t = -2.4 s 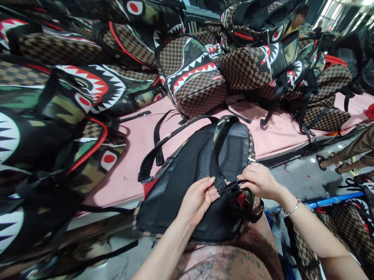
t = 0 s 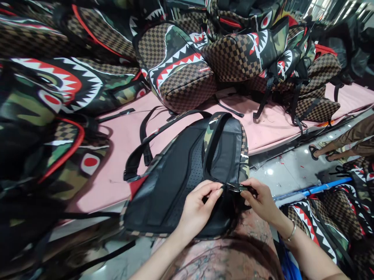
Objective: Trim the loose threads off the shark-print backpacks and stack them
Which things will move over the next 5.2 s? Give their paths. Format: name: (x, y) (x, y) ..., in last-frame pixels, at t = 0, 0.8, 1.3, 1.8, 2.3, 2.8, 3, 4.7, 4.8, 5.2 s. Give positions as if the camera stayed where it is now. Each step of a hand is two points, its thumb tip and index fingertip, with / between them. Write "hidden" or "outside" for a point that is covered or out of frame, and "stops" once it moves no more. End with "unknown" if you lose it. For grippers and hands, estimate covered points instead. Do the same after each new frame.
left hand: (221, 191)/(224, 191) (218, 191)/(222, 192) (218, 190)/(219, 189) (216, 182)/(212, 195) (225, 195)/(222, 193) (227, 195)/(225, 197) (227, 194)/(226, 196) (222, 185)/(207, 197) (221, 184)/(206, 196) (219, 183)/(206, 196)
right hand: (242, 192)/(240, 189) (233, 192)/(233, 189) (223, 196)/(225, 190) (223, 195)/(230, 193) (236, 188)/(234, 185) (237, 193)/(237, 193) (236, 193)/(239, 192) unknown

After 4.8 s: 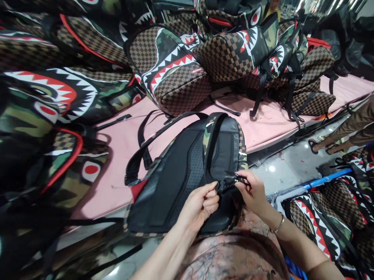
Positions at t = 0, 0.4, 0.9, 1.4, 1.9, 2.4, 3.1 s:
shark-print checkered and camo backpack: (191, 177) (190, 178) (189, 175) (188, 179) (185, 182) (179, 190) (180, 190)
black thread snips with red tie: (238, 179) (231, 186) (240, 180) (254, 194) (237, 190) (217, 197) (215, 195)
left hand: (219, 182)/(206, 195) (218, 181)/(206, 194) (218, 186)/(210, 193) (201, 188)/(210, 188) unknown
right hand: (239, 185)/(235, 178) (237, 189)/(231, 184) (234, 185)/(234, 179) (239, 202)/(248, 205) (227, 197)/(235, 202) (221, 202)/(219, 196) (213, 200)/(213, 198)

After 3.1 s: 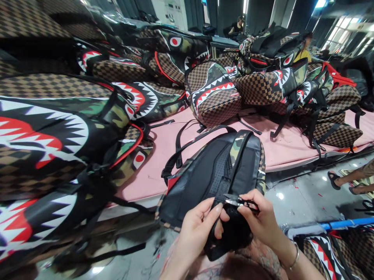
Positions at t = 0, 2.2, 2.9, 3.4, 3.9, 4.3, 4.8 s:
shark-print checkered and camo backpack: (215, 189) (212, 183) (203, 189) (204, 189) stops
black thread snips with red tie: (241, 202) (267, 187) (224, 165) (233, 152) (230, 172) (230, 168) (230, 161)
left hand: (226, 206)/(227, 218) (184, 141)/(179, 147) (208, 186)/(209, 177) (206, 180)/(209, 172) stops
right hand: (239, 206)/(238, 204) (263, 188)/(262, 183) (215, 169)/(223, 172) (228, 152)/(231, 160) (224, 173)/(229, 175) (226, 169)/(230, 172) (225, 162)/(231, 163)

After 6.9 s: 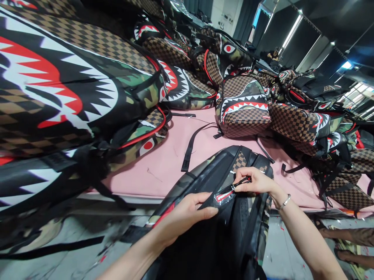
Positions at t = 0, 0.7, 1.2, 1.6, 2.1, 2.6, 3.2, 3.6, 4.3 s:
shark-print checkered and camo backpack: (216, 220) (217, 220) (214, 221) (216, 217) (216, 217) (215, 219) (214, 221) (213, 222) (213, 231)
black thread snips with red tie: (235, 186) (235, 186) (237, 181) (244, 176) (237, 176) (236, 177) (231, 183) (245, 181) (250, 187)
left hand: (221, 210)/(222, 209) (221, 210)/(224, 208) (215, 206)/(221, 200) (212, 200)/(214, 200) (212, 200)/(216, 200) unknown
right hand: (235, 192)/(238, 188) (235, 193)/(238, 188) (235, 187)/(237, 183) (244, 179)/(242, 175) (236, 179)/(236, 177) (236, 181)/(236, 178) (228, 188)/(228, 185) (239, 186)/(239, 175) (256, 191)/(251, 186)

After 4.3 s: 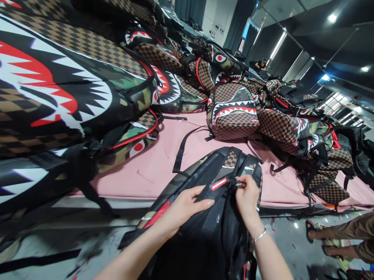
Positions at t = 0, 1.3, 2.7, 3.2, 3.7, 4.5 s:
shark-print checkered and camo backpack: (206, 220) (210, 217) (218, 212) (214, 203) (206, 187) (191, 191)
black thread snips with red tie: (239, 184) (239, 200) (265, 196) (264, 200) (257, 203) (243, 207)
left hand: (215, 202)/(219, 192) (234, 196)/(234, 185) (186, 194)/(184, 196) (184, 177)/(183, 173) (239, 161)/(238, 158) (234, 193)/(234, 197)
right hand: (245, 186)/(240, 182) (240, 206)/(241, 201) (270, 195)/(263, 198) (263, 198)/(257, 199) unknown

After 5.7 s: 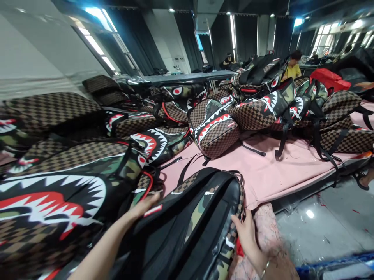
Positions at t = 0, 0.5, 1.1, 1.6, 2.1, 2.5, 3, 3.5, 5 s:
shark-print checkered and camo backpack: (184, 229) (187, 197) (203, 172) (199, 172) (195, 172) (197, 174) (194, 172) (189, 175) (186, 179)
black thread snips with red tie: (244, 214) (262, 190) (223, 192) (230, 180) (206, 155) (217, 188) (277, 129) (220, 136) (211, 137)
right hand: (236, 215)/(240, 210) (244, 188)/(250, 186) (221, 192)/(216, 194) (225, 183)/(228, 178) (207, 164)/(206, 157) (205, 193)/(209, 178) (269, 125)/(272, 128) (216, 141)/(213, 133) (205, 139)/(209, 140)

